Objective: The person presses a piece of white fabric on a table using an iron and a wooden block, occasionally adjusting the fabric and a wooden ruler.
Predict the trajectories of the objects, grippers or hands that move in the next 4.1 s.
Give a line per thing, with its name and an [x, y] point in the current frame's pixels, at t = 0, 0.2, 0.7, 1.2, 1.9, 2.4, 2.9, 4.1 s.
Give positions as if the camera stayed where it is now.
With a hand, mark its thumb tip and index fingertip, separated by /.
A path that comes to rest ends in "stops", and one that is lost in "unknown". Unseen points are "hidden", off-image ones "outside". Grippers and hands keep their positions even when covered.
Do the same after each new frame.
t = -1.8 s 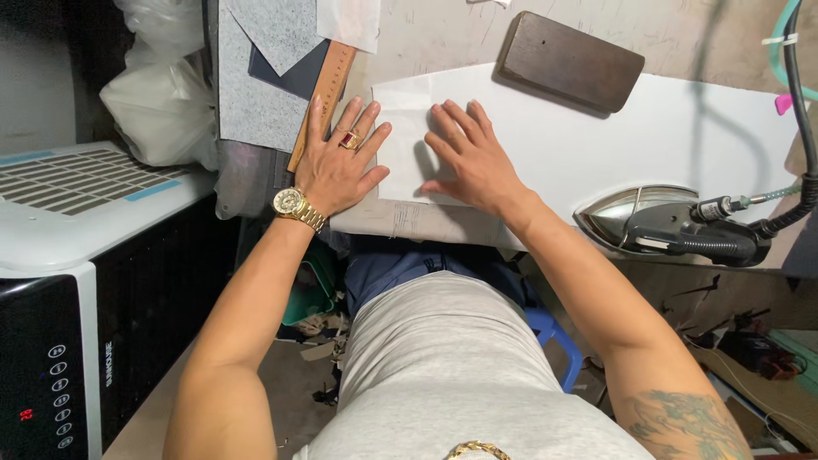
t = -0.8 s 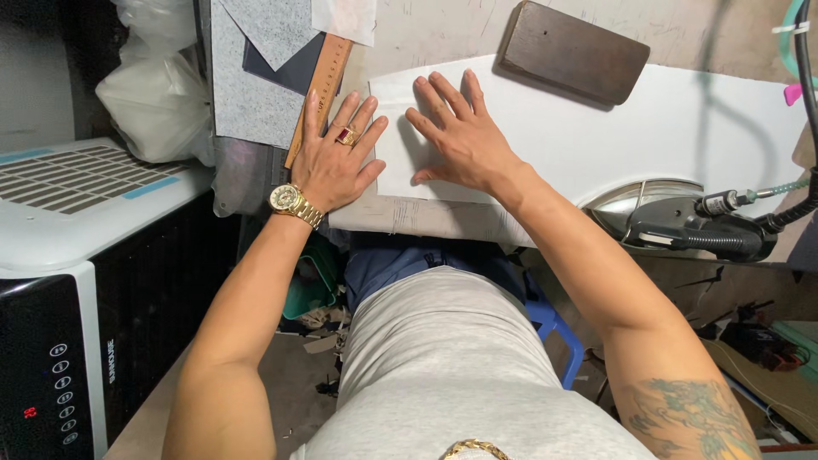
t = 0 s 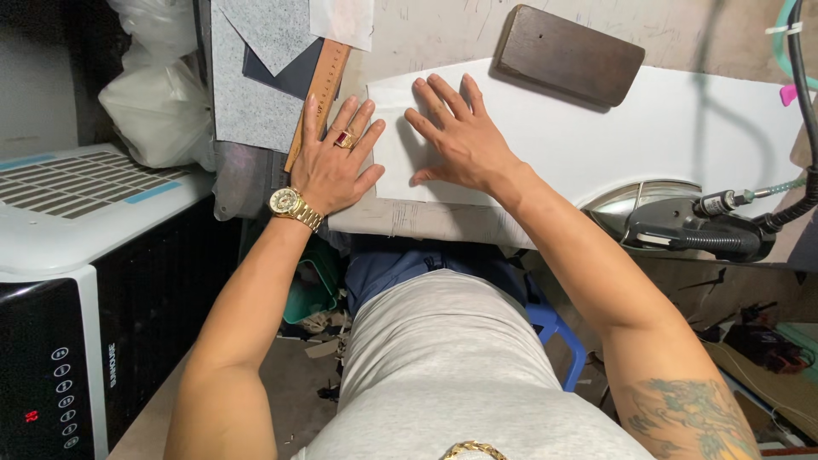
dark brown wooden block: [570, 56] [570, 56] [570, 56] [570, 56] [576, 60] [641, 134] [530, 259] [372, 225]
steam iron with hose: [672, 222] [672, 222] [672, 222] [672, 222] [696, 226] [725, 238] [714, 251] [424, 106]
left hand: [385, 165]/[384, 122] [383, 165]/[384, 123] [383, 165]/[384, 123] [383, 161]/[382, 115] [571, 95]/[602, 52] [620, 167]/[659, 129] [524, 283]/[540, 254] [383, 242]/[370, 227]
right hand: [413, 187]/[409, 113] [413, 187]/[409, 113] [413, 187]/[409, 113] [455, 169]/[470, 125] [651, 234]/[671, 234] [651, 255]/[678, 255] [692, 276]/[687, 236] [374, 96]/[418, 80]

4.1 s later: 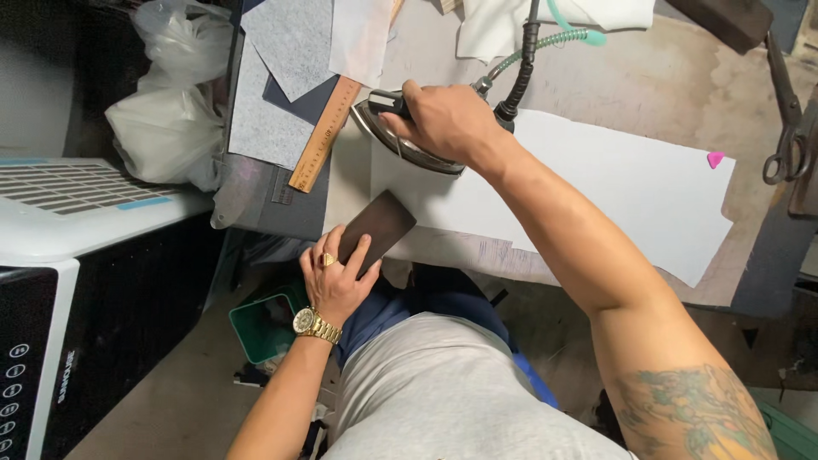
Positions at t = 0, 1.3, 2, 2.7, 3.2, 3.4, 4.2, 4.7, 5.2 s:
dark brown wooden block: [368, 238] [297, 204] [273, 216] [367, 184] [376, 198] [376, 198] [271, 145] stops
steam iron with hose: [428, 130] [419, 156] [412, 227] [496, 251] [564, 234] [570, 226] [413, 149] [399, 125] [406, 116]
wooden ruler: [339, 102] [339, 102] [339, 102] [339, 102] [356, 72] [321, 40] [289, 38] stops
translucent white interfacing strip: [360, 36] [360, 36] [360, 36] [360, 36] [360, 36] outside outside stops
grey speckled interfacing sheet: [291, 41] [291, 41] [291, 41] [291, 41] [291, 41] [303, 18] [307, 47] stops
left hand: [376, 255]/[367, 238] [319, 225]/[290, 207] [299, 238]/[264, 222] [378, 210]/[365, 184] [340, 116]/[319, 116] [305, 65]/[288, 61] [298, 174]/[269, 146] [276, 164]/[267, 146] [276, 166]/[270, 146]
right hand: [386, 119]/[423, 111] [380, 150]/[410, 140] [368, 260]/[394, 234] [466, 264]/[498, 264] [543, 241]/[565, 242] [551, 228]/[569, 230] [375, 183]/[399, 156] [355, 162]/[385, 135] [350, 141]/[389, 124]

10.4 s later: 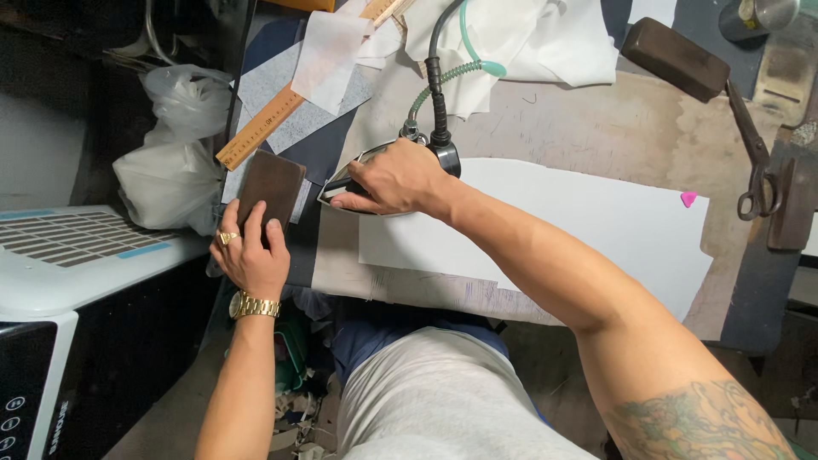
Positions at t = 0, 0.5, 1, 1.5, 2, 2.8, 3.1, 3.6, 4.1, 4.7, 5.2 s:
dark brown wooden block: [266, 202] [275, 238] [398, 244] [386, 183] [410, 155] stops
steam iron with hose: [389, 176] [390, 172] [393, 164] [550, 151] [456, 232] [402, 215] [401, 215] [397, 219] [396, 225] stops
left hand: [271, 220]/[264, 204] [301, 255]/[273, 238] [403, 267]/[400, 244] [392, 207]/[387, 181] [398, 170]/[413, 151] [391, 171]/[409, 152] stops
right hand: [337, 200]/[369, 181] [337, 203]/[369, 181] [343, 195]/[367, 168] [510, 134]/[561, 149] [417, 244]/[455, 228] [356, 236]/[392, 214] [353, 236]/[388, 213] [349, 242]/[387, 222] [347, 245]/[384, 225] [347, 245]/[383, 226] [350, 247]/[382, 233]

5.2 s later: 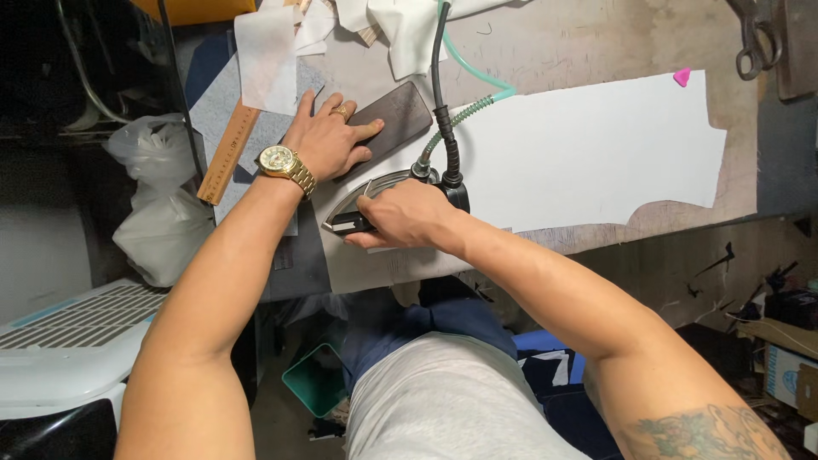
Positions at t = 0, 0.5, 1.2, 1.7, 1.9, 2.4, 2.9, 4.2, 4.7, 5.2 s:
steam iron with hose: [395, 208] [394, 209] [394, 211] [394, 213] [394, 214] [394, 217] [394, 219] [391, 223] [390, 226] [389, 231]
right hand: [353, 238]/[381, 216] [353, 238]/[381, 217] [351, 238]/[380, 222] [352, 240]/[381, 223] [351, 241]/[380, 224] [352, 245]/[382, 226] [351, 246]/[380, 228] [350, 253]/[379, 224] [350, 259]/[377, 228] [347, 265]/[380, 236]

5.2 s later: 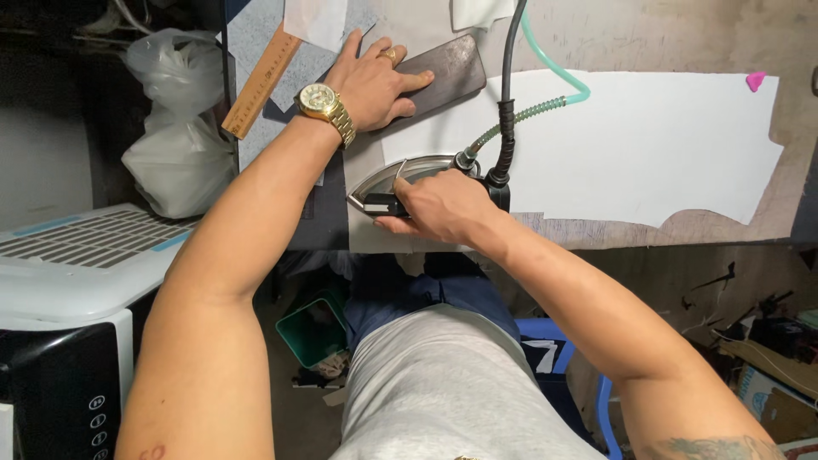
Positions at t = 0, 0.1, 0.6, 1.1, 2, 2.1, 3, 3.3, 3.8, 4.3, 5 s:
right hand: [378, 224]/[416, 199] [379, 225]/[415, 199] [379, 231]/[415, 204] [379, 235]/[414, 209] [387, 237]/[417, 219] stops

